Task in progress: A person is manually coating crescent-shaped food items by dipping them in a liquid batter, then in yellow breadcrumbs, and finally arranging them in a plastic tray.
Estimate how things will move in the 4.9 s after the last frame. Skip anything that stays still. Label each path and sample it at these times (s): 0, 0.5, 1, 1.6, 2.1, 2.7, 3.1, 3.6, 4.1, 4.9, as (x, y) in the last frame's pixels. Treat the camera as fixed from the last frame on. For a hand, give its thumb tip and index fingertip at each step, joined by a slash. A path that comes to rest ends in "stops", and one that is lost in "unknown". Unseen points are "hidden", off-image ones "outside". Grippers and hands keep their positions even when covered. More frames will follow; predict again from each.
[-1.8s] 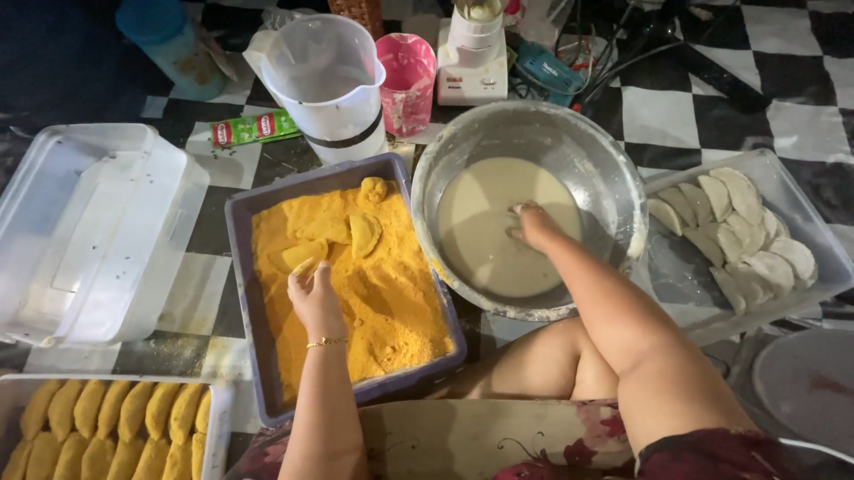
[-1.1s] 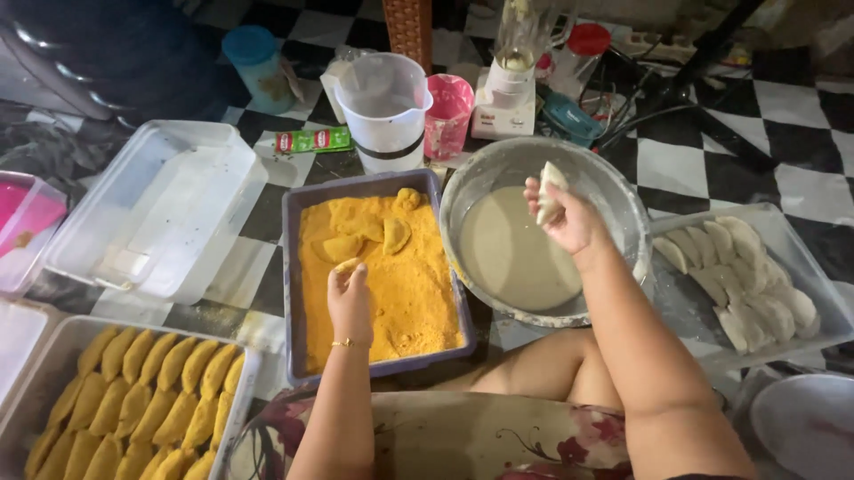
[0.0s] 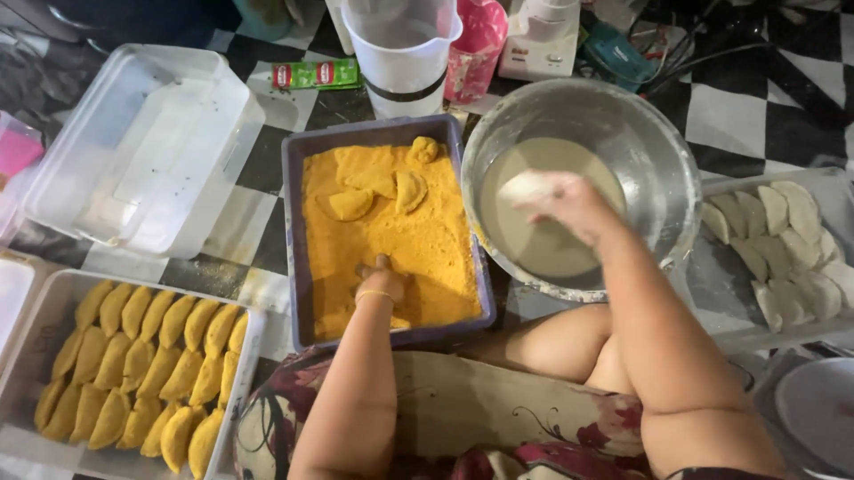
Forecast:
crescent dumpling: (530, 188) (434, 271) (434, 271) (440, 255) (446, 252) (441, 253) (450, 227) (431, 193) stops
crescent dumpling: (715, 221) (715, 221) (715, 221) (714, 211) (720, 211) (641, 139) (574, 198) (563, 199) (558, 176) (600, 163)
left hand: (401, 269)/(393, 265) (410, 254)/(403, 263) (386, 250)/(365, 253) (451, 282)/(426, 271) (428, 244)/(412, 241) (449, 283)/(430, 273) (429, 217)/(426, 224) (398, 213)/(403, 215) (414, 220)/(406, 226) (438, 237)/(434, 229)
right hand: (531, 203)/(529, 179) (481, 214)/(482, 204) (702, 224)/(730, 229) (700, 227)/(723, 240) (709, 224)/(729, 221) (645, 152)/(650, 141) (567, 204)/(571, 192) (553, 196)/(558, 183) (553, 180)/(553, 177) (574, 159)/(582, 157)

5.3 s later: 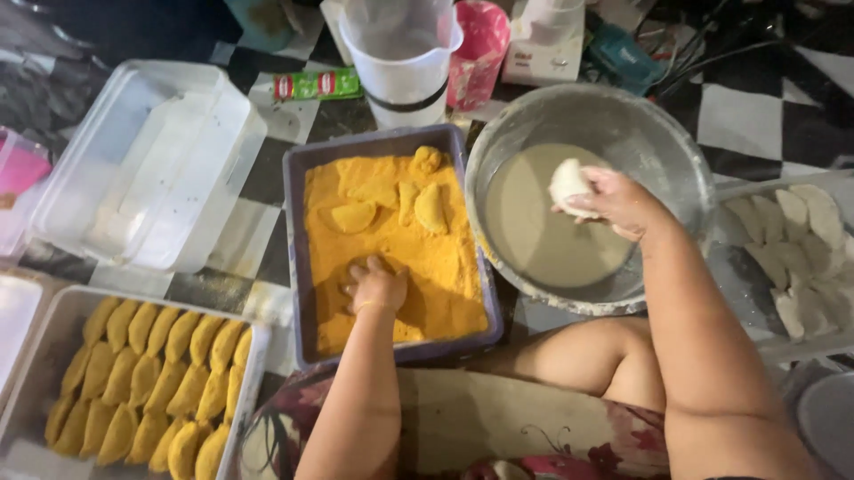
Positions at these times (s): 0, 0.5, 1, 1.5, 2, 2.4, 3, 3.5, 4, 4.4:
crescent dumpling: (571, 187) (421, 305) (421, 305) (414, 277) (426, 281) (395, 242) (369, 206) stops
crescent dumpling: hidden hidden (811, 273) (720, 248) (642, 227) (586, 212) (571, 192) (551, 205) (581, 173) (598, 209)
left hand: (405, 268)/(373, 261) (411, 269)/(399, 292) (366, 273)/(335, 274) (369, 260)/(391, 257) (440, 294)/(416, 277) (382, 236)/(369, 235) (400, 238)/(378, 247) (401, 240)/(395, 245) (404, 241)/(399, 246) (414, 244)/(399, 258)
right hand: (565, 203)/(565, 186) (463, 252)/(462, 244) (789, 270)/(822, 261) (780, 220)/(794, 221) (802, 121)/(787, 134) (580, 213)/(596, 203) (552, 193)/(558, 184) (551, 193)/(554, 189) (570, 160)/(576, 156) (592, 230)/(605, 226)

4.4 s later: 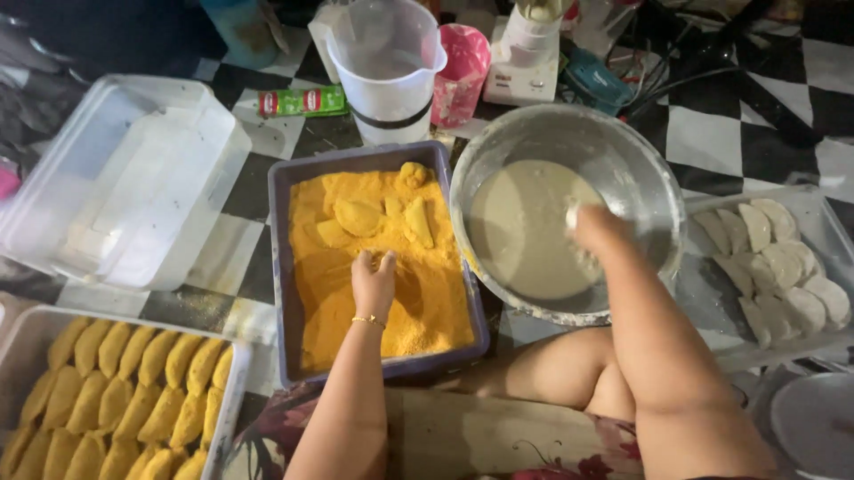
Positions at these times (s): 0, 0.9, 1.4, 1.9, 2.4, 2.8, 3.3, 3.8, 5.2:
crescent dumpling: (575, 219) (426, 304) (365, 303) (362, 320) (399, 267) (405, 291) (397, 284) (427, 252) (427, 252)
crescent dumpling: hidden hidden hidden (763, 273) (743, 194) (552, 212) (541, 224) (544, 220) (568, 219)
left hand: (400, 254)/(385, 269) (405, 282)/(390, 302) (363, 315)/(360, 316) (337, 289)/(329, 297) (405, 287)/(395, 288) (392, 268)/(390, 285) (428, 298)/(396, 292) (377, 252)/(357, 263) (447, 339)/(438, 322)
right hand: (571, 239)/(583, 234) (437, 325)/(423, 301) (564, 215)/(562, 206) (748, 274)/(784, 271) (751, 204)/(765, 191) (547, 210)/(558, 202) (533, 226)/(537, 215) (542, 218)/(545, 210) (571, 216)/(574, 223)

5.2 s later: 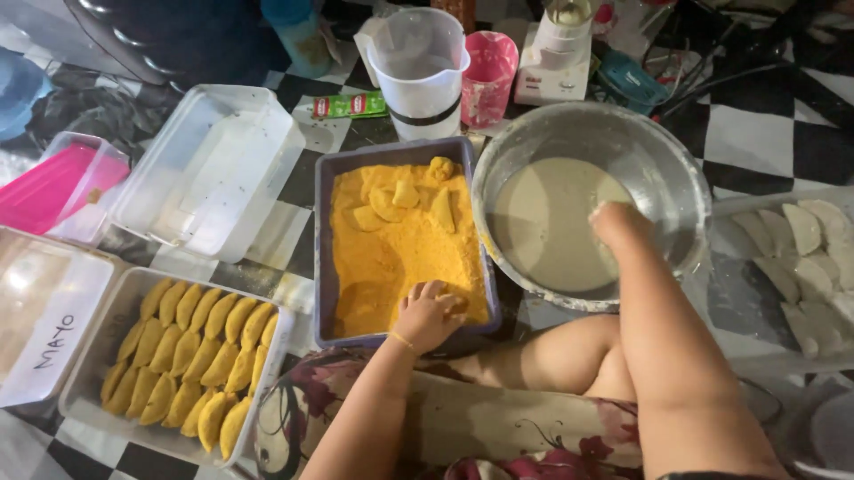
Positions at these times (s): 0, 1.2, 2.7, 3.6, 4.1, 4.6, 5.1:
crescent dumpling: (598, 217) (440, 297) (448, 270) (458, 289) (368, 229) (367, 230) (364, 241)
crescent dumpling: hidden hidden (797, 177) (605, 222) (587, 204) (571, 206) (583, 183)
left hand: (463, 322)/(456, 306) (430, 271)/(412, 281) (451, 284)/(433, 265) (460, 309)/(448, 289) (388, 241)/(362, 240) (395, 229)/(373, 229) (406, 232)/(388, 237)
right hand: (599, 213)/(603, 221) (464, 244)/(465, 238) (798, 173)/(795, 157) (606, 229)/(617, 217) (574, 200)/(578, 195) (572, 193)/(573, 192) (572, 166)/(575, 162)

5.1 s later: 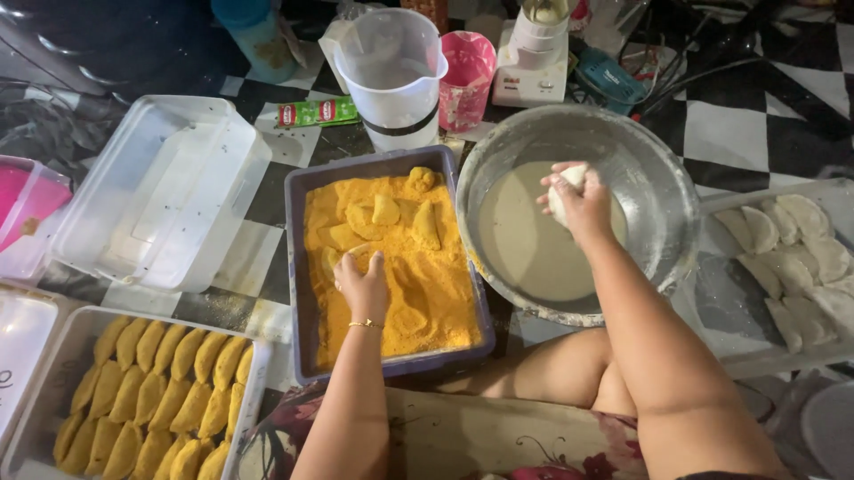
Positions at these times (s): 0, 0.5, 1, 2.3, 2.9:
crescent dumpling: (566, 191) (596, 193) (574, 202) (431, 313) (442, 311)
crescent dumpling: hidden hidden hidden (818, 328) (624, 165)
left hand: (386, 255)/(368, 261) (420, 270)/(403, 275) (423, 309)/(409, 288) (392, 281)/(397, 285) (457, 327)/(442, 302)
right hand: (555, 178)/(558, 174) (583, 205)/(604, 205) (562, 223)/(566, 200) (776, 297)/(813, 283) (625, 167)/(647, 175)

